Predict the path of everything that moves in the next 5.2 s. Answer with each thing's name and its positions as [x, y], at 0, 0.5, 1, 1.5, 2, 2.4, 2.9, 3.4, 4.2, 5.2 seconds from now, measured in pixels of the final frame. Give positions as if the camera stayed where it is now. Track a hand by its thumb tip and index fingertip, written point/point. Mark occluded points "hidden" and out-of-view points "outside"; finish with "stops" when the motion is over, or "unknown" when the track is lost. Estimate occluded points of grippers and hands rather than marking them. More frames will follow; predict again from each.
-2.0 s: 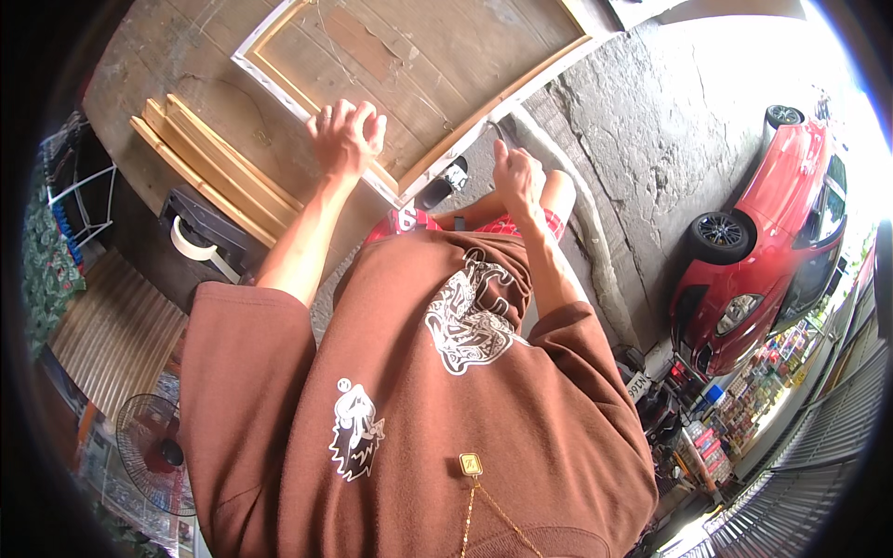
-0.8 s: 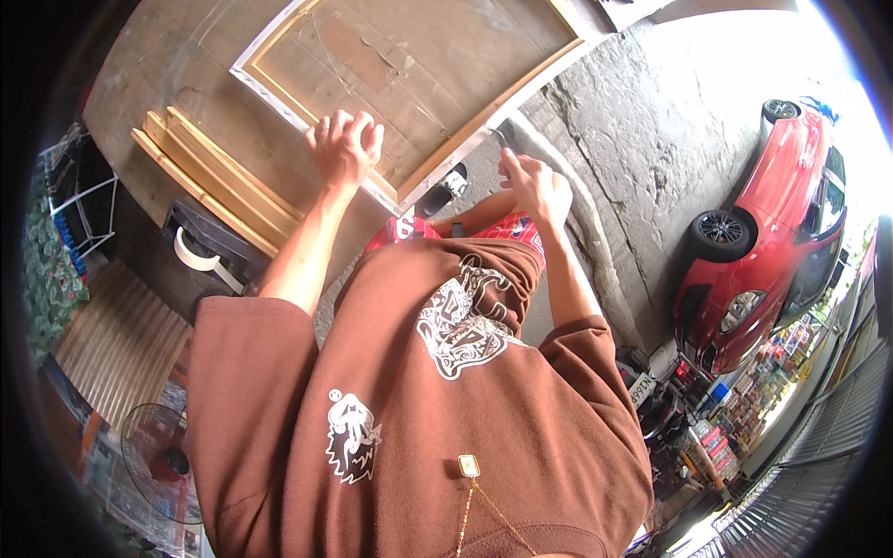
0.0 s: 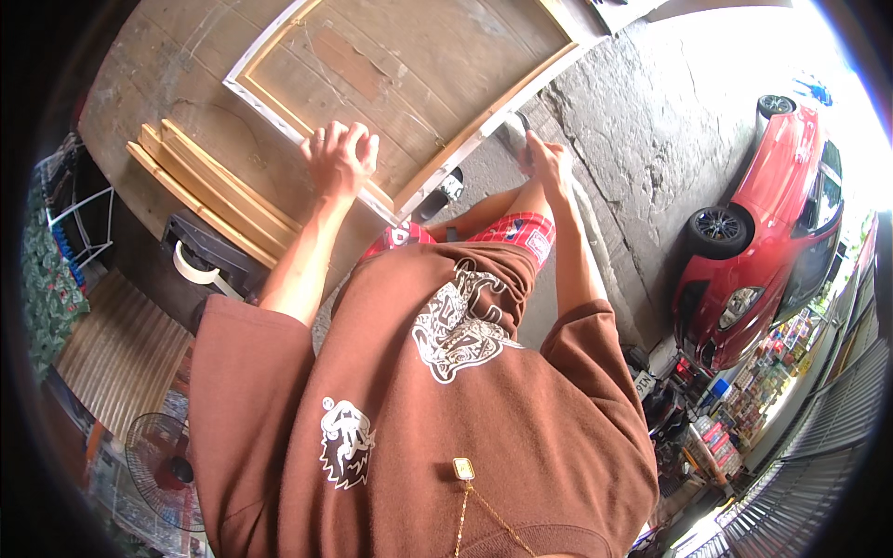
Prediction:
dark metal pliers: [525, 127] [519, 124] [521, 120] [522, 118] [527, 120] [542, 118] [547, 113] [543, 113] [561, 96] [558, 95]
right hand: [527, 130]/[526, 150] [522, 125]/[521, 145] [517, 130]/[524, 150] [520, 128]/[533, 144] [530, 125]/[521, 144] [544, 122]/[537, 137] [548, 107]/[552, 131] [549, 104]/[542, 120] [563, 102]/[553, 118] [559, 89]/[558, 114]

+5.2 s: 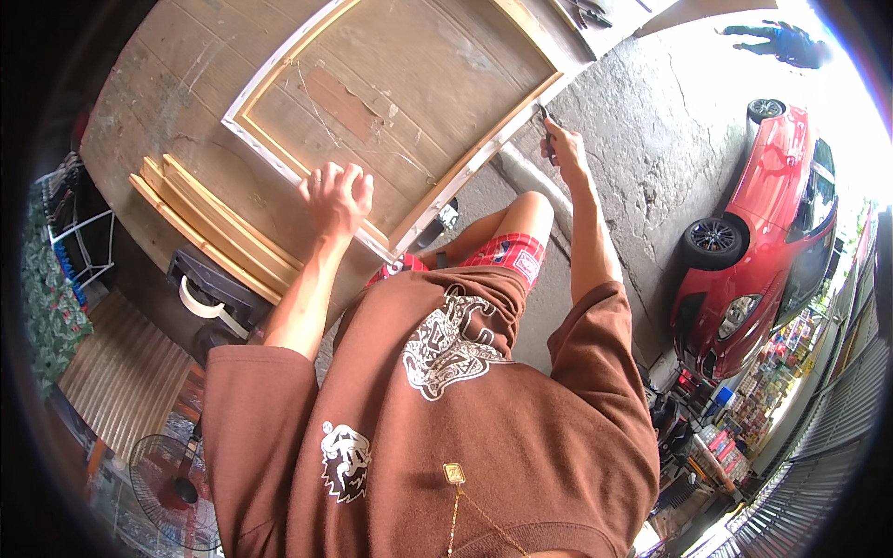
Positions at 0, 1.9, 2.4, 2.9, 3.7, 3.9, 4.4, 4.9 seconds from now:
rectangular wooden stretcher frame: [393, 114] hidden [398, 106] [398, 104] [400, 97] [396, 98] [396, 101] [401, 96]
dark metal pliers: [546, 126] [562, 111] [571, 107] [573, 104] [575, 115] [557, 121] [500, 190] [458, 200]
right hand: [545, 119]/[546, 144] [562, 102]/[559, 122] [570, 111]/[562, 126] [575, 94]/[568, 109] [569, 113]/[557, 133] [551, 122]/[542, 136] [490, 190]/[487, 193] [452, 200]/[459, 213]

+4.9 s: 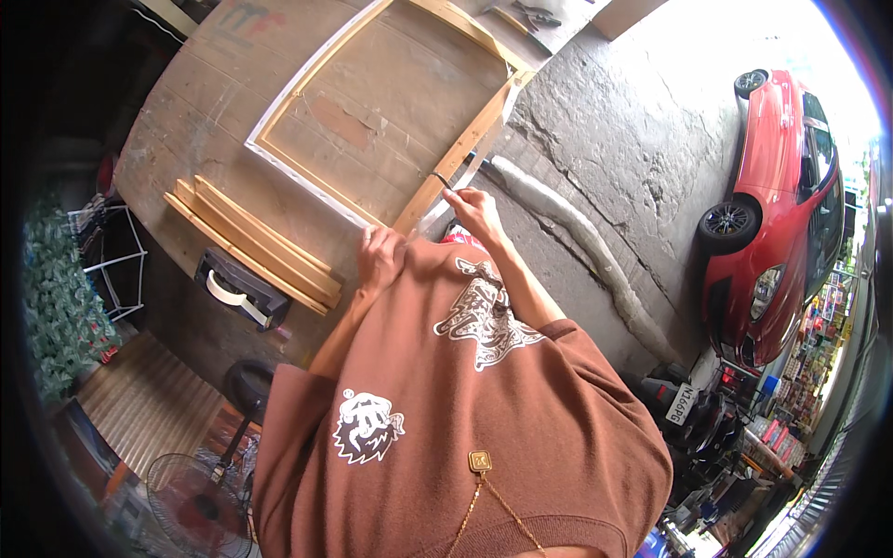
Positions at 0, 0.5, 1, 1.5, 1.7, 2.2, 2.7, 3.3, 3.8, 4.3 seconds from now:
dark metal pliers: [446, 186] [490, 159] [514, 128] [491, 74] [453, 78] [424, 98] stops
long white canvas strip: [473, 167] [473, 163] [551, 82] [549, 16] [539, 38] [540, 42] [570, 10] [506, 47] [485, 22] outside
left hand: [403, 246]/[401, 240] [397, 242]/[392, 239] [404, 239]/[395, 227] [456, 205]/[433, 194] [460, 203]/[436, 194] [468, 209]/[449, 205] [453, 211]/[436, 207] [423, 197]/[408, 198] [402, 12]/[391, 5] [392, 1]/[387, 2]
right hand: [445, 192]/[456, 208] [474, 168]/[475, 168] [500, 152]/[497, 147] [485, 90]/[493, 107] [452, 94]/[464, 99] [459, 114]/[450, 97] [489, 47]/[490, 49] [444, 18]/[443, 16] outside/[412, 4] [437, 1]/[441, 6]

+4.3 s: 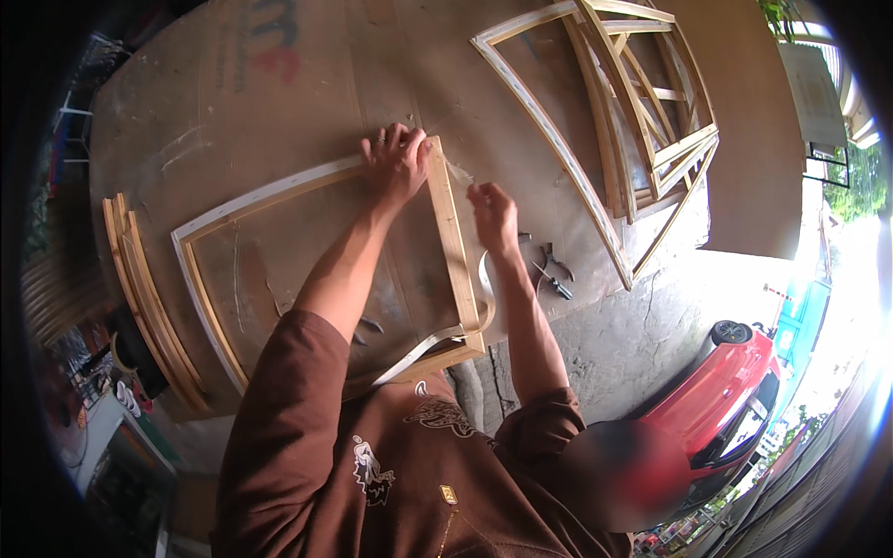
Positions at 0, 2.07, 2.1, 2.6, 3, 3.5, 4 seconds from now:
rectangular wooden stretcher frame: [335, 272] [331, 260] [332, 261] [330, 261] [332, 254] [339, 254] [335, 264]
long white canvas strip: [476, 321] [377, 406] [372, 408] [370, 404] [357, 417] [341, 432] [526, 445]
left hand: [426, 142]/[420, 139] [250, 345]/[231, 343] [250, 347]/[232, 345] [258, 342]/[235, 338] [260, 340]/[237, 335] [255, 342]/[233, 338] [394, 416]/[370, 384]
right hand: [469, 188]/[471, 191] [303, 414]/[303, 396] [302, 416]/[304, 398] [296, 398]/[310, 393] [294, 409]/[303, 399] [354, 437]/[355, 432] [533, 444]/[518, 451]

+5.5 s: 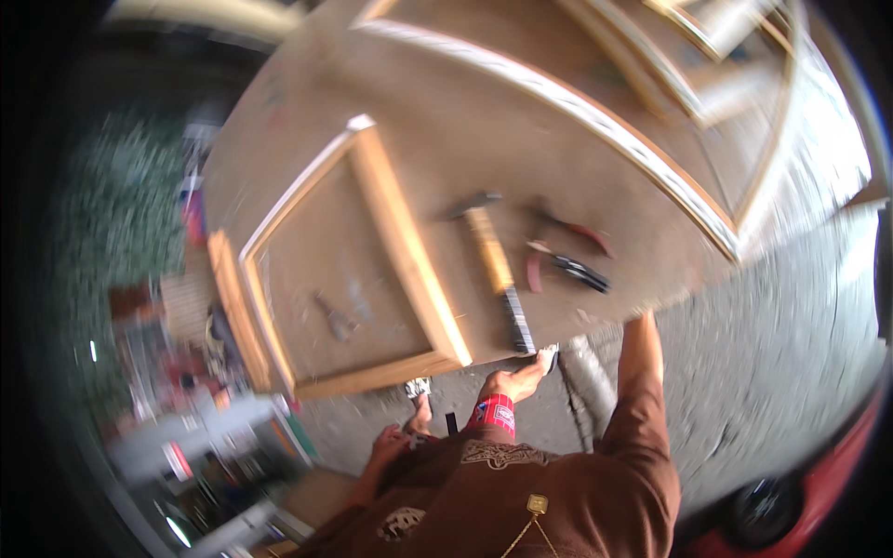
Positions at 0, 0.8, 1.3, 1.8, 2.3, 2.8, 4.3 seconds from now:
rectangular wooden stretcher frame: [342, 272] [357, 288] [334, 295] [338, 287] [313, 319] [313, 319] [321, 322]
dark metal pliers: [335, 318] [335, 318] [335, 318] [335, 318] [253, 382] [371, 458] [295, 313]
black-handled screwdriver: [573, 268] [573, 268] [573, 268] [573, 268] [573, 268] [573, 268] [453, 388]
left hand: [411, 439]/[400, 427] [280, 252]/[266, 231] [264, 314]/[262, 303] [318, 371]/[308, 361] [305, 403]/[272, 369] [374, 459]/[375, 452] [344, 393]/[337, 374]
right hand: [620, 256]/[625, 254] [381, 406]/[391, 399] [381, 355]/[389, 350] [340, 300]/[346, 277] [271, 364]/[272, 350] [397, 454]/[402, 445] [466, 391]/[466, 371]

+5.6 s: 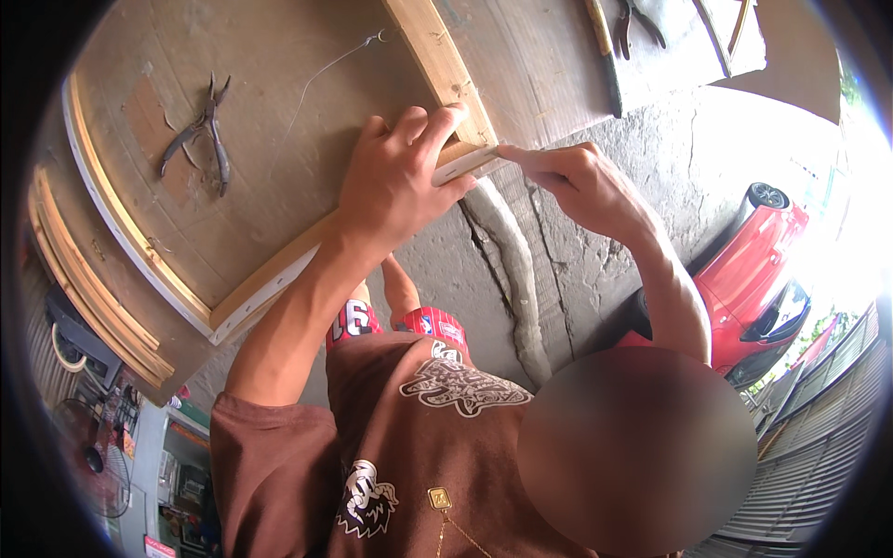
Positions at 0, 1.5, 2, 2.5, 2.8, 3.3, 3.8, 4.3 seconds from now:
rectangular wooden stretcher frame: [272, 133] [284, 165] [286, 166] [280, 151] [281, 158] [287, 164] [285, 179] [281, 184]
black-handled screwdriver: [537, 170] [513, 200] [493, 208] [502, 211] [481, 202] [476, 200] [476, 231] [429, 235]
left hand: [461, 179]/[458, 112] [473, 179]/[475, 112] [471, 189]/[426, 172] [464, 196]/[433, 171] [461, 199]/[439, 170] [452, 191]/[430, 174] [416, 175]/[409, 162] [389, 237]/[359, 205]
right hand: [543, 170]/[504, 147] [504, 206]/[504, 171] [501, 207]/[481, 179] [511, 222]/[486, 181] [506, 233]/[481, 185] [487, 208]/[478, 174] [482, 231]/[473, 204] [466, 230]/[433, 201]

